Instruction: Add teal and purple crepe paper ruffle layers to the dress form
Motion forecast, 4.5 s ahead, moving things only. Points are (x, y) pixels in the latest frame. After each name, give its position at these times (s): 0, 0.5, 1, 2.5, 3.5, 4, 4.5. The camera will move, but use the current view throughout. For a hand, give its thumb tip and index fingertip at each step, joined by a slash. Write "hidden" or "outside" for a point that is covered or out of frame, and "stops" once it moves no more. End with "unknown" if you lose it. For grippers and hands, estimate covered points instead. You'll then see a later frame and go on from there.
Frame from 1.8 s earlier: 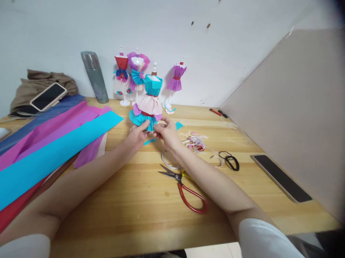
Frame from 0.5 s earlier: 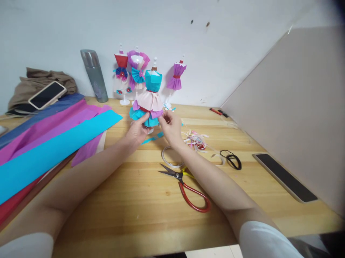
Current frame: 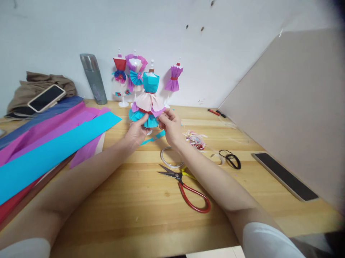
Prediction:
right hand: (157, 114)/(159, 111) (153, 117)/(155, 119) (154, 115)/(155, 119) (155, 115)/(159, 117) (157, 113)/(158, 116) (152, 119)/(153, 118) (154, 119)/(155, 120)

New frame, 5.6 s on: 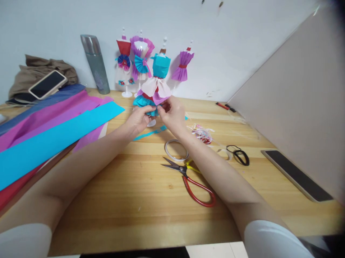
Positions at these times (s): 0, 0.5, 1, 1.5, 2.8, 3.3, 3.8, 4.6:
left hand: (158, 108)/(153, 99) (160, 104)/(154, 100) (159, 100)/(152, 98) (158, 103)/(152, 99) (157, 104)/(152, 103) (159, 105)/(152, 100) (157, 107)/(152, 104) (150, 110)/(153, 110)
right hand: (158, 107)/(160, 107) (160, 106)/(161, 108) (158, 106)/(161, 110) (158, 109)/(155, 110) (163, 111)/(158, 111) (161, 112)/(155, 112) (163, 111)/(159, 112) (166, 112)/(164, 112)

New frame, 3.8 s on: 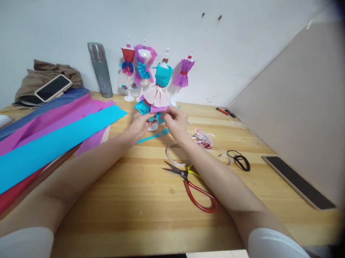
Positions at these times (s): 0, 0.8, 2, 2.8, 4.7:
left hand: (159, 112)/(155, 108) (153, 114)/(155, 115) (155, 117)/(153, 120) (153, 113)/(151, 116) (150, 117)/(150, 117)
right hand: (165, 116)/(161, 117) (168, 116)/(166, 117) (156, 120)/(162, 119) (157, 120)/(164, 118) (176, 113)/(173, 119)

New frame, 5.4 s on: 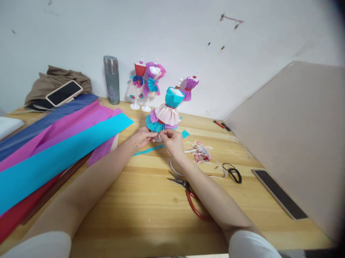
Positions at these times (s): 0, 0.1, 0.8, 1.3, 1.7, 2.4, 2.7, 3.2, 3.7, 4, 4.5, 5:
left hand: (159, 135)/(158, 133) (159, 134)/(158, 133) (158, 131)/(153, 133) (158, 130)/(153, 131) (159, 131)/(153, 132) (158, 131)/(154, 132) (159, 131)/(156, 132) (159, 128)/(155, 130) (160, 130)/(156, 130) (160, 130)/(155, 131) (162, 132)/(157, 132) (159, 134)/(156, 132)
right hand: (160, 133)/(158, 136) (160, 134)/(158, 137) (155, 133)/(158, 136) (156, 132)/(160, 136) (154, 133)/(158, 135) (154, 132)/(158, 135) (154, 132)/(158, 135) (158, 133)/(159, 136) (160, 133)/(163, 136) (159, 132)/(161, 136) (156, 131)/(162, 136) (170, 130)/(168, 134)

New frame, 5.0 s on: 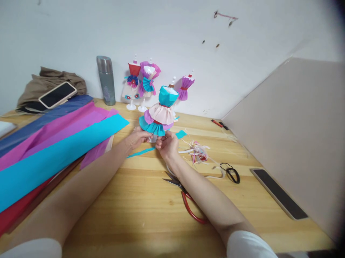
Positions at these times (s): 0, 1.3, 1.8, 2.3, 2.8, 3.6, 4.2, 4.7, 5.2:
dress form with teal bodice and ruffled skirt: (162, 113) hidden (170, 119) (168, 122) (156, 113) stops
short purple crepe paper strip: (95, 153) (95, 153) (95, 153) (95, 153) (95, 153) (95, 153) (95, 153) (95, 153) (95, 139)
long teal crepe paper sheet: (66, 153) (66, 153) (66, 153) (66, 153) (66, 153) (66, 153) (31, 162) (4, 176) outside
right hand: (165, 130)/(164, 135) (186, 123)/(192, 124) (161, 129)/(167, 140) (154, 132)/(159, 142) (164, 143)/(173, 151) (186, 136)/(191, 145) (179, 137)/(182, 145) (157, 158)/(153, 157) (106, 151)/(101, 155)

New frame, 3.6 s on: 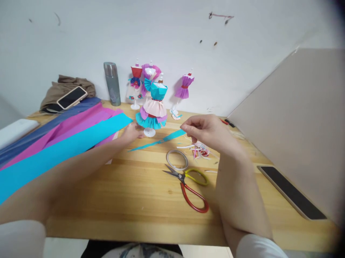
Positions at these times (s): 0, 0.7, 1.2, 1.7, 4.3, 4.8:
short purple crepe paper strip: (107, 140) (107, 140) (107, 140) (101, 132) hidden (208, 152)
roll of white double-sided tape: (177, 160) (177, 160) (177, 160) (177, 160) (187, 129) (179, 115)
long teal crepe paper sheet: (75, 145) (52, 150) (33, 159) (23, 165) (83, 143) (83, 143)
left hand: (144, 134)/(145, 130) (115, 124)/(115, 126) (106, 115)/(104, 115) (108, 115)/(106, 117) (178, 135)/(174, 136) (168, 117)/(164, 122)
right hand: (180, 127)/(186, 135) (175, 129)/(178, 136) (156, 150)/(153, 149) (112, 145)/(108, 148) (266, 164)/(251, 170) (211, 135)/(208, 135)

